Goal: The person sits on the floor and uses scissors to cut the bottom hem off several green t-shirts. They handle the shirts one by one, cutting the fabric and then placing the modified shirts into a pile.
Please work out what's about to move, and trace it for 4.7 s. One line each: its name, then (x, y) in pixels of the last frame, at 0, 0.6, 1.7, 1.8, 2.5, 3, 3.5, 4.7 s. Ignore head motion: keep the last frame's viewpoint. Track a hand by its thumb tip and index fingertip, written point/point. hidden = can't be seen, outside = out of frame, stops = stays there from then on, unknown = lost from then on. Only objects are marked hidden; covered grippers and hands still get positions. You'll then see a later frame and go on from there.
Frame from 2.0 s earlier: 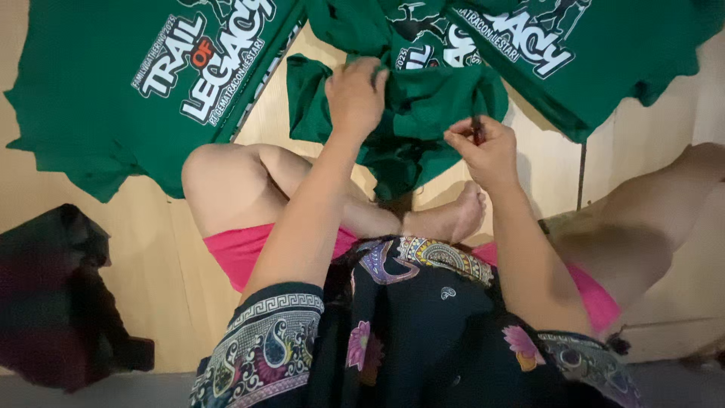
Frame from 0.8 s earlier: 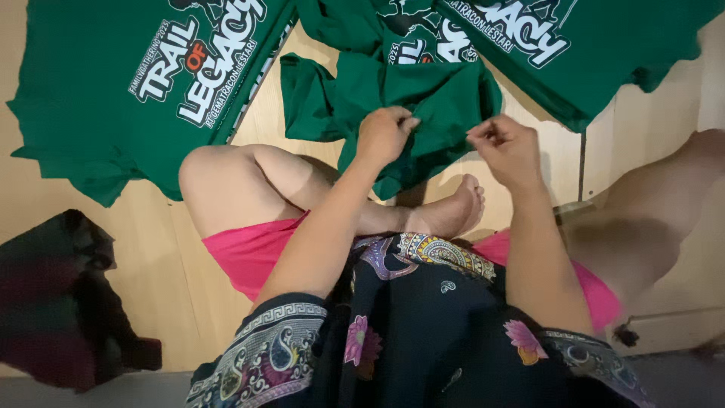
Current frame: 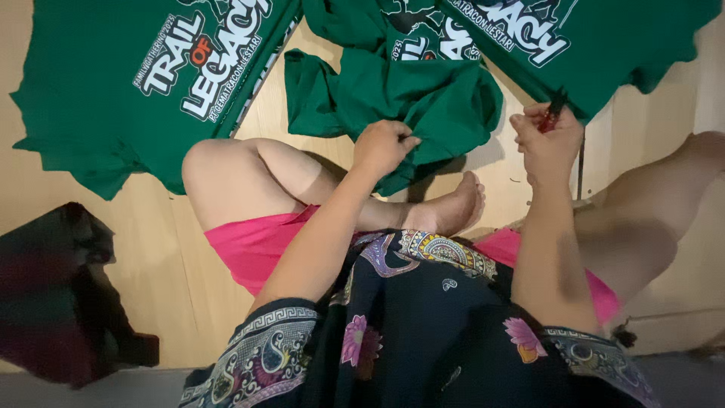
green printed t-shirt: (402, 91) (399, 91) (409, 96) (408, 97) (411, 93) (406, 88) (403, 87) (411, 56)
red and black thread snips: (552, 112) (486, 118) (538, 77) (543, 81) (539, 83) (526, 103) (535, 104) (580, 90)
left hand: (419, 140)/(411, 135) (406, 128)/(414, 122) (343, 89)/(345, 92) (346, 88)/(349, 94) (349, 65)/(350, 73) (338, 15)/(345, 17) (296, 15)/(302, 12) (425, 14)/(444, 36)
right hand: (516, 115)/(528, 112) (463, 115)/(465, 111) (513, 86)/(520, 88) (518, 89)/(525, 90) (517, 87)/(524, 97) (508, 92)/(500, 92) (516, 94)/(497, 93) (567, 78)/(551, 71)

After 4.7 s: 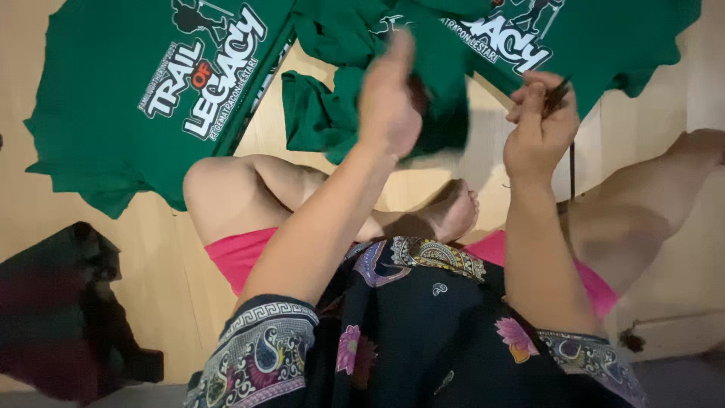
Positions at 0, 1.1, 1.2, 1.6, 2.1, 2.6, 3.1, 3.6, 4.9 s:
green printed t-shirt: (391, 74) (406, 87) (407, 89) (397, 88) (389, 87) (389, 92) (387, 93) (378, 92) (368, 101)
red and black thread snips: (554, 97) (514, 139) (501, 147) (488, 129) (465, 76) (503, 81) (488, 90) (488, 82) (437, 105)
left hand: (400, 35)/(420, 54) (404, 90)/(396, 76) (408, 95)/(397, 79) (381, 119)/(369, 94) (360, 127)/(362, 113) (365, 140)/(368, 136) (358, 134)/(361, 142) (295, 112)/(303, 111) (298, 111)/(309, 118)
right hand: (540, 87)/(526, 81) (497, 138)/(491, 137) (488, 161)/(490, 150) (469, 120)/(466, 123) (440, 78)/(448, 68) (484, 80)/(485, 88) (466, 92)/(476, 99) (469, 76)/(475, 84) (426, 100)/(425, 106)

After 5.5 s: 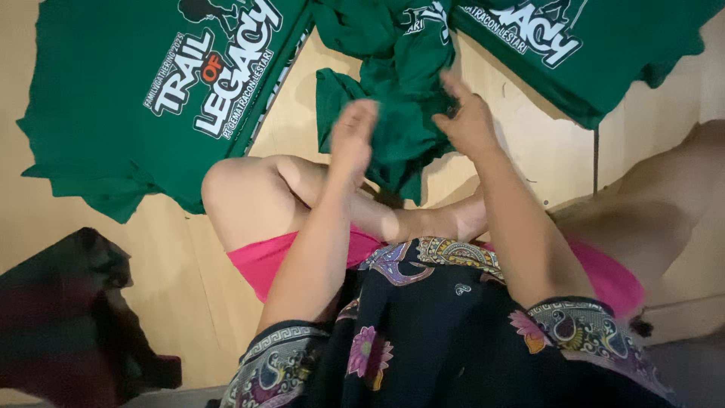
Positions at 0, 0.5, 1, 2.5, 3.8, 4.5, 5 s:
green printed t-shirt: (397, 93) (404, 83) (409, 81) (435, 91) (525, 2) outside outside
left hand: (372, 107)/(378, 105) (380, 135)/(359, 108) (394, 126)/(393, 124) (326, 128)/(323, 111) outside outside (445, 21)/outside
right hand: (437, 117)/(443, 75) (482, 115)/(482, 97) (444, 68)/(446, 63) (548, 133)/(554, 99) outside (591, 109)/(591, 103) (566, 28)/(603, 6)

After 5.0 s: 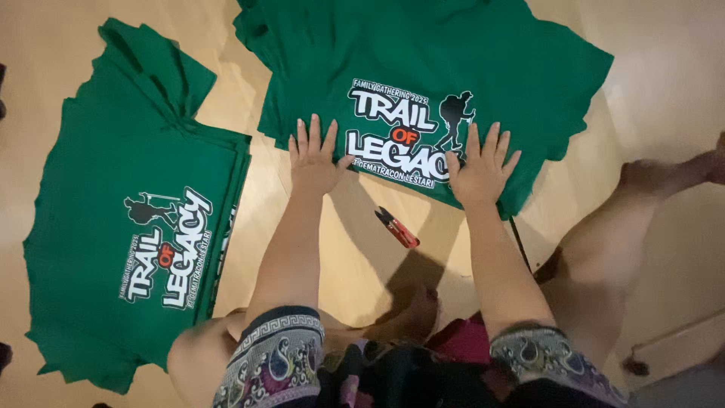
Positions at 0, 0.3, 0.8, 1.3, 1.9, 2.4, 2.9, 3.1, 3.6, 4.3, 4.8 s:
green printed t-shirt: (425, 91) (437, 88) (445, 83) (445, 83) (446, 86) (441, 86) (447, 62) stops
green printed t-shirt: (130, 221) (130, 221) (130, 221) (130, 221) (130, 221) (130, 221) (130, 221) (130, 221) (130, 221) (141, 249) (122, 262)
left hand: (352, 157)/(333, 123) (316, 163)/(293, 132) (258, 194)/(243, 178) (280, 42)/(268, 56) (268, 41)/(273, 63) (245, 71)/(253, 76) (208, 232)/(224, 238) (160, 299)/(159, 313) (217, 266)/(200, 250) (219, 235)/(219, 236) (182, 243)/(190, 241)
right hand: (449, 148)/(475, 124) (450, 148)/(479, 123) (449, 153)/(476, 128) (449, 152)/(477, 129) (449, 153)/(477, 130) (449, 151)/(475, 129) (449, 142)/(480, 119) (450, 142)/(484, 118) (432, 195)/(446, 159) (422, 209)/(435, 167) (416, 213)/(433, 165)

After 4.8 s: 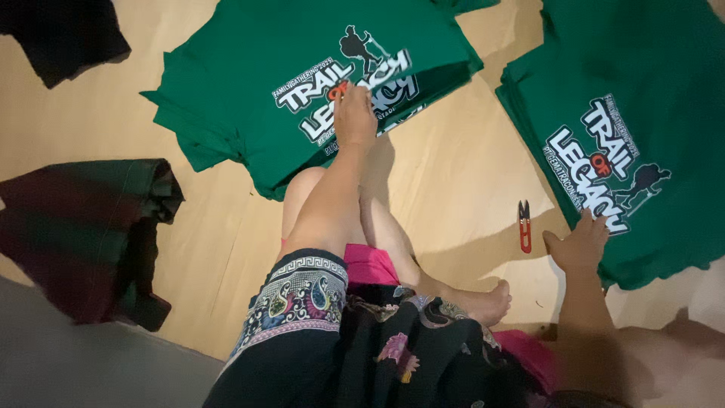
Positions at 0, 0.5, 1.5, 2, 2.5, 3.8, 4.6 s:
red and black thread snips: (524, 227) hidden hidden hidden (532, 248) (456, 220) (476, 224)
green printed t-shirt: (312, 70) (445, 180) (466, 210) (460, 212) (464, 220) (465, 246) (460, 244)
left hand: (363, 98)/(367, 103) (463, 260)/(458, 251) (453, 162)/(448, 152) (423, 136)/(408, 132) (440, 163)/(427, 143) (417, 181)/(425, 181) (426, 189)/(432, 190)
right hand: (545, 232)/(589, 209) (558, 244)/(583, 211) (524, 260)/(544, 254) (530, 253)/(525, 250) (533, 256)/(545, 246) (431, 204)/(435, 196) (453, 202)/(450, 206)

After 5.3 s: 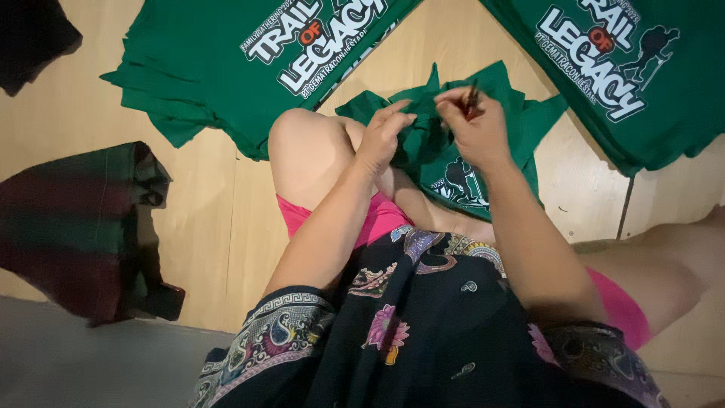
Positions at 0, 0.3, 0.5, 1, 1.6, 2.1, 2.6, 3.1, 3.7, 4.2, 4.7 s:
red and black thread snips: (470, 102) (462, 108) (502, 88) (458, 116) (462, 96) (468, 109) (457, 123) (455, 123) (471, 119) (452, 111) (469, 98)
left hand: (404, 117)/(413, 117) (411, 115)/(420, 116) (404, 112)/(413, 119) (394, 111)/(402, 118) (431, 118)/(430, 108) (422, 100)/(427, 107) (428, 95)/(429, 97) (430, 96)/(430, 99) (422, 89)/(424, 92) (408, 83)/(412, 96) (398, 77)/(387, 57)
right hand: (439, 100)/(439, 100) (441, 98)/(438, 104) (479, 81)/(472, 91) (431, 111)/(431, 104) (447, 102)/(444, 106) (459, 107)/(459, 103) (447, 124)/(449, 122) (445, 125)/(447, 123) (455, 112)/(458, 114) (435, 118)/(434, 116) (454, 101)/(447, 112)

